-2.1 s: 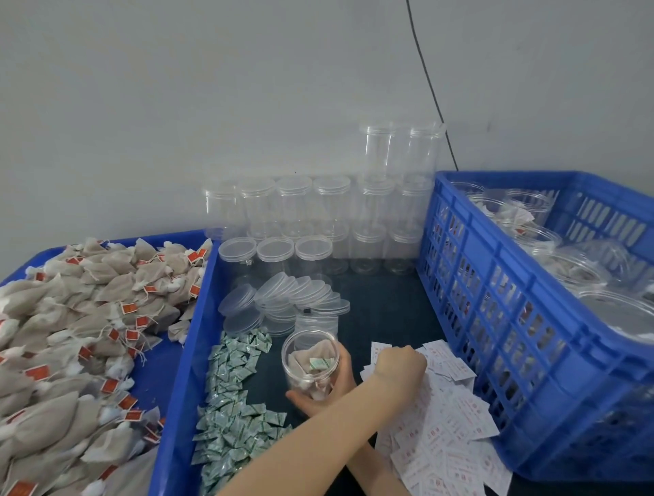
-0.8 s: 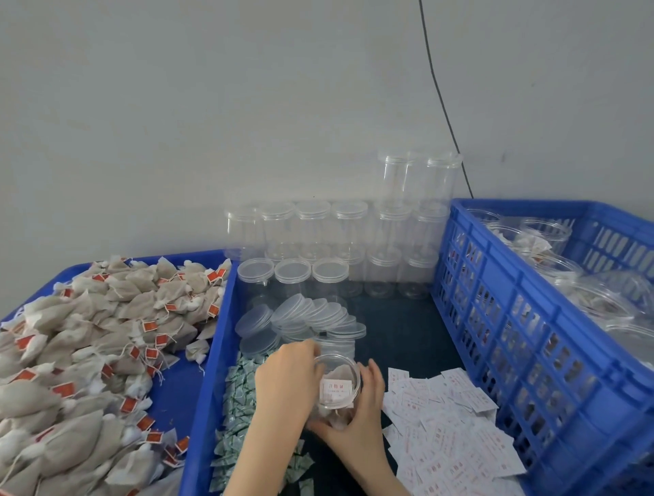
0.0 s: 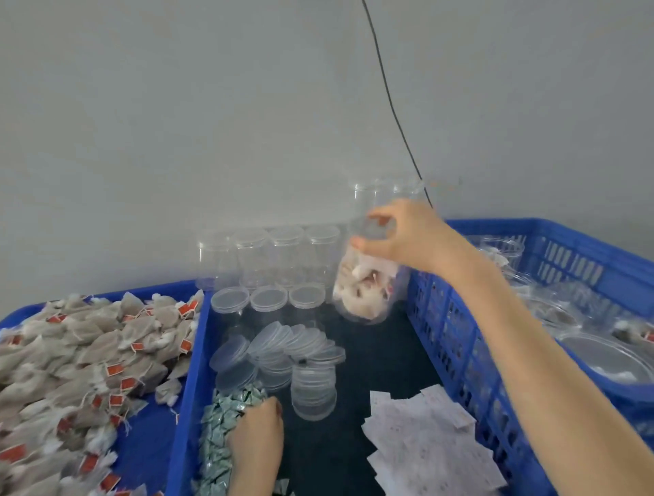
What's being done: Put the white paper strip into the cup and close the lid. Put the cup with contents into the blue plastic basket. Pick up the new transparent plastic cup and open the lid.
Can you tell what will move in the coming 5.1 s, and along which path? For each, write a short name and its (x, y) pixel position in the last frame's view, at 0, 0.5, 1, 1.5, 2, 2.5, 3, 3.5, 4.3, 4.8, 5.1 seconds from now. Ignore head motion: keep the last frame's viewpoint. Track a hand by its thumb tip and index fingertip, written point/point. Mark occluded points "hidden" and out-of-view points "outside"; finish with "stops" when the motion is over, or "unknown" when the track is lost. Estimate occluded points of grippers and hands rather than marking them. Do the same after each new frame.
clear plastic cup with tea bags: (367, 274) (531, 223) (554, 242) (525, 269) (530, 272) hidden hidden hidden hidden hidden hidden
white paper slip: (376, 265) (548, 219) (557, 253) hidden hidden hidden hidden hidden hidden hidden hidden
clear plastic cup: (372, 200) (372, 200) (372, 200) (372, 200) (372, 200) (372, 200) (372, 200) (363, 205) (300, 237) (296, 298) (304, 336)
clear plastic lid: (372, 184) (372, 184) (372, 184) (372, 184) (372, 184) (372, 184) (372, 184) (364, 183) (297, 208) (284, 268) (294, 297)
left hand: (274, 406)/(281, 407) (295, 373)/(299, 379) (318, 334)/(324, 341) (350, 295)/(356, 298) (349, 287)/(352, 291) (320, 287)/(323, 291) (276, 289)/(279, 296) (266, 293)/(269, 297) (300, 266)/(260, 215) (302, 292)/(268, 263) (290, 297)/(287, 290)
right hand: (345, 244)/(362, 218) (518, 194)/(545, 183) (535, 229)/(562, 213) (501, 258)/(512, 239) (499, 262)/(505, 240) (464, 219)/(469, 222) (345, 215)/(345, 200) (349, 202)/(360, 180) (300, 245)/(298, 216) (285, 307)/(315, 262) (295, 354)/(292, 317)

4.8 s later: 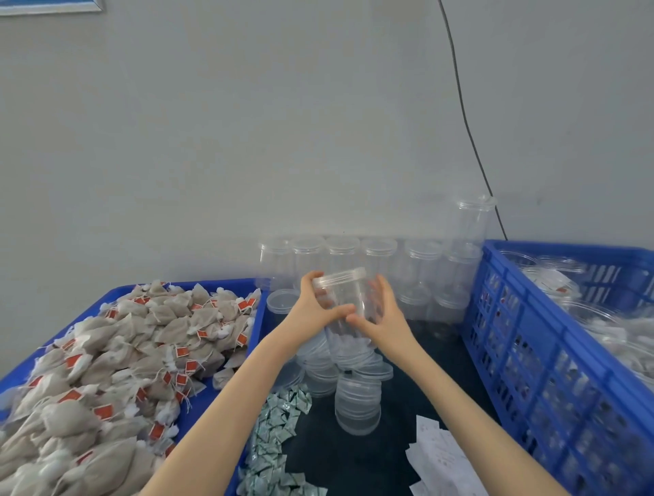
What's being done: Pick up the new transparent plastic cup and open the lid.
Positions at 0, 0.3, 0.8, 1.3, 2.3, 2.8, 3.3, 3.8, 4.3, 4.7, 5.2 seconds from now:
clear plastic cup: (349, 309) (355, 348) (356, 378) (360, 379) (359, 379) (366, 375) (369, 366) (368, 373) (373, 378) (375, 387) (376, 384)
clear plastic lid: (340, 278) (348, 308) (360, 334) (366, 334) (373, 339) (371, 333) (368, 335) (366, 344) (368, 356) (368, 369) (371, 364)
left hand: (356, 305)/(325, 271) (345, 308)/(342, 300) (365, 329)/(360, 325) (371, 333)/(355, 327) (393, 343)/(366, 328) (393, 336)/(385, 313) (388, 360)/(364, 311) (390, 367)/(377, 324) (381, 383)/(383, 335) (367, 402)/(397, 342) (392, 397)/(387, 319)
right hand: (339, 318)/(370, 275) (346, 366)/(344, 328) (340, 392)/(343, 353) (339, 394)/(348, 352) (332, 396)/(359, 354) (336, 382)/(368, 335) (347, 384)/(383, 334) (350, 400)/(382, 342) (356, 411)/(385, 351) stops

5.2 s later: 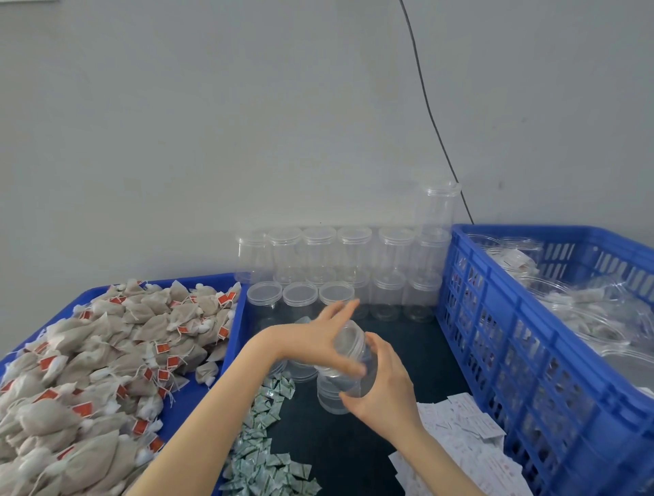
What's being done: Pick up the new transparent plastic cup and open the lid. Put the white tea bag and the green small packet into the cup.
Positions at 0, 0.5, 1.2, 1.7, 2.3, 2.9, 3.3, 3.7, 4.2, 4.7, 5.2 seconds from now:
clear plastic cup: (354, 363) (358, 360) (387, 360) (367, 351) (285, 382) (261, 395) (258, 389) (266, 378) (259, 378) (260, 385) (263, 386)
clear plastic lid: (345, 342) (349, 336) (349, 316) (335, 329) (335, 337) stops
white tea bag with red tag: (206, 373) (206, 373) (206, 373) (206, 373) (204, 373) (201, 380) (234, 317) (264, 391) (253, 394) (254, 401) (257, 402)
left hand: (366, 371)/(360, 301) (369, 354)/(357, 303) (361, 327)/(342, 310) (339, 344)/(338, 319) (207, 371)/(202, 358) (203, 374)/(205, 364) (246, 317)/(246, 305) (251, 339)/(257, 328) (190, 372)/(194, 348) (186, 363)/(189, 344) (197, 363)/(196, 356)
right hand: (338, 390)/(364, 333) (343, 395)/(372, 336) (364, 392)/(399, 338) (344, 386)/(376, 329) (259, 425)/(290, 360) (236, 442)/(268, 369) (234, 430)/(266, 363) (242, 417)/(274, 352) (238, 420)/(264, 358) (237, 427)/(266, 362) (240, 430)/(269, 363)

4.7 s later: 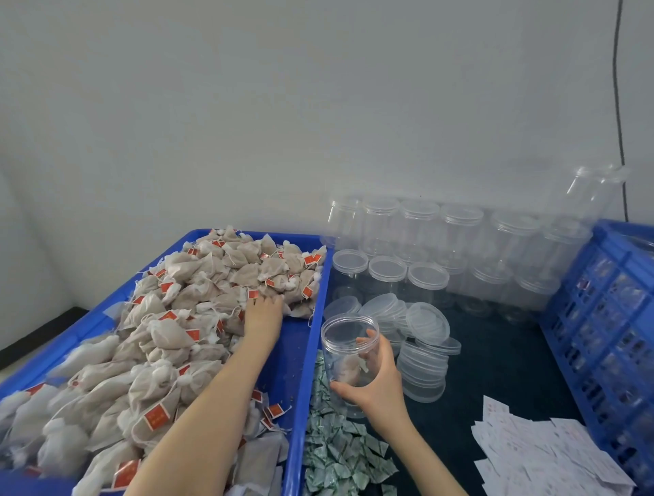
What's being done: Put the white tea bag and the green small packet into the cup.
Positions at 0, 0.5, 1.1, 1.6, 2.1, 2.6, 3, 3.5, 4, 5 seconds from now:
white tea bag with red tag: hidden (287, 320) (324, 265) (354, 303) (357, 372) (359, 377) (355, 375) (355, 384) (356, 376) hidden
white tea bag with red tag: hidden hidden hidden hidden hidden (281, 314) (291, 292) (340, 276) (351, 335) (355, 364)
left hand: (273, 313)/(276, 296) (283, 315)/(281, 308) (315, 257)/(324, 256) (354, 289)/(361, 293) (328, 290)/(332, 288) (267, 325)/(272, 315) (289, 292)/(292, 287) (338, 272)/(343, 263) (355, 323)/(360, 318) (277, 332)/(287, 321)
right hand: (327, 388)/(358, 331) (330, 391)/(361, 333) (323, 392)/(357, 330) (329, 391)/(361, 333) (328, 391)/(361, 333) (332, 394)/(362, 336) (327, 393)/(359, 334) (323, 402)/(357, 342) (325, 390)/(359, 330) (330, 395)/(362, 334)

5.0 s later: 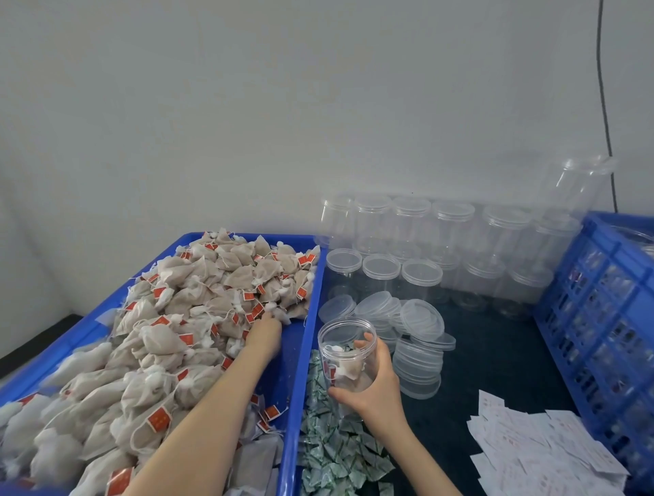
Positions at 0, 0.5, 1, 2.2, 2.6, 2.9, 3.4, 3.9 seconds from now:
white tea bag with red tag: (278, 315) (303, 292) (326, 273) (352, 359) (351, 360) (352, 353) (354, 353) (362, 354)
white tea bag with red tag: hidden hidden hidden (241, 278) (241, 278) (241, 278) (263, 271) (336, 304)
left hand: (273, 334)/(283, 322) (304, 286)/(305, 282) (319, 263)/(326, 260) (251, 315)/(249, 302) (249, 306)/(247, 299) (270, 304)/(266, 299) (257, 278)/(269, 281) (321, 275)/(335, 288)

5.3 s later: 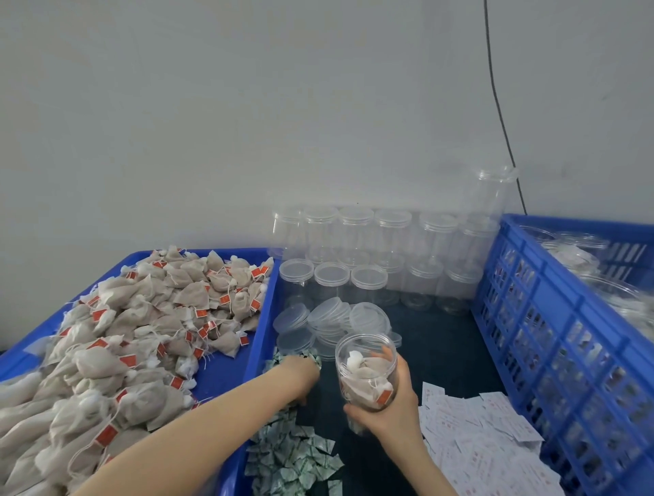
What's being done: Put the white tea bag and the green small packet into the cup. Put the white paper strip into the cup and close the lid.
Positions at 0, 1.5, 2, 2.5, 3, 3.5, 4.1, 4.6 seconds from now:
clear plastic cup: (367, 373) (461, 362) (485, 364) (472, 366) (477, 368) (459, 368) (463, 352) (449, 351)
white tea bag with red tag: (370, 385) (463, 376) (488, 379) (475, 379) (480, 382) (462, 385) (471, 368) (447, 372)
white paper slip: hidden hidden hidden hidden (436, 360) (461, 355) (464, 345) (449, 334)
left hand: (300, 396)/(302, 376) (422, 366)/(423, 366) (441, 397)/(439, 397) (430, 383)/(428, 390) (432, 350)/(439, 363) (456, 345)/(461, 339) (476, 368)/(444, 295) (469, 364)/(442, 302)
right hand: (343, 416)/(376, 346) (430, 396)/(472, 341) (451, 398)/(493, 347) (441, 400)/(481, 350) (448, 403)/(486, 349) (432, 403)/(468, 348) (434, 380)/(469, 335) (431, 339)/(452, 291)

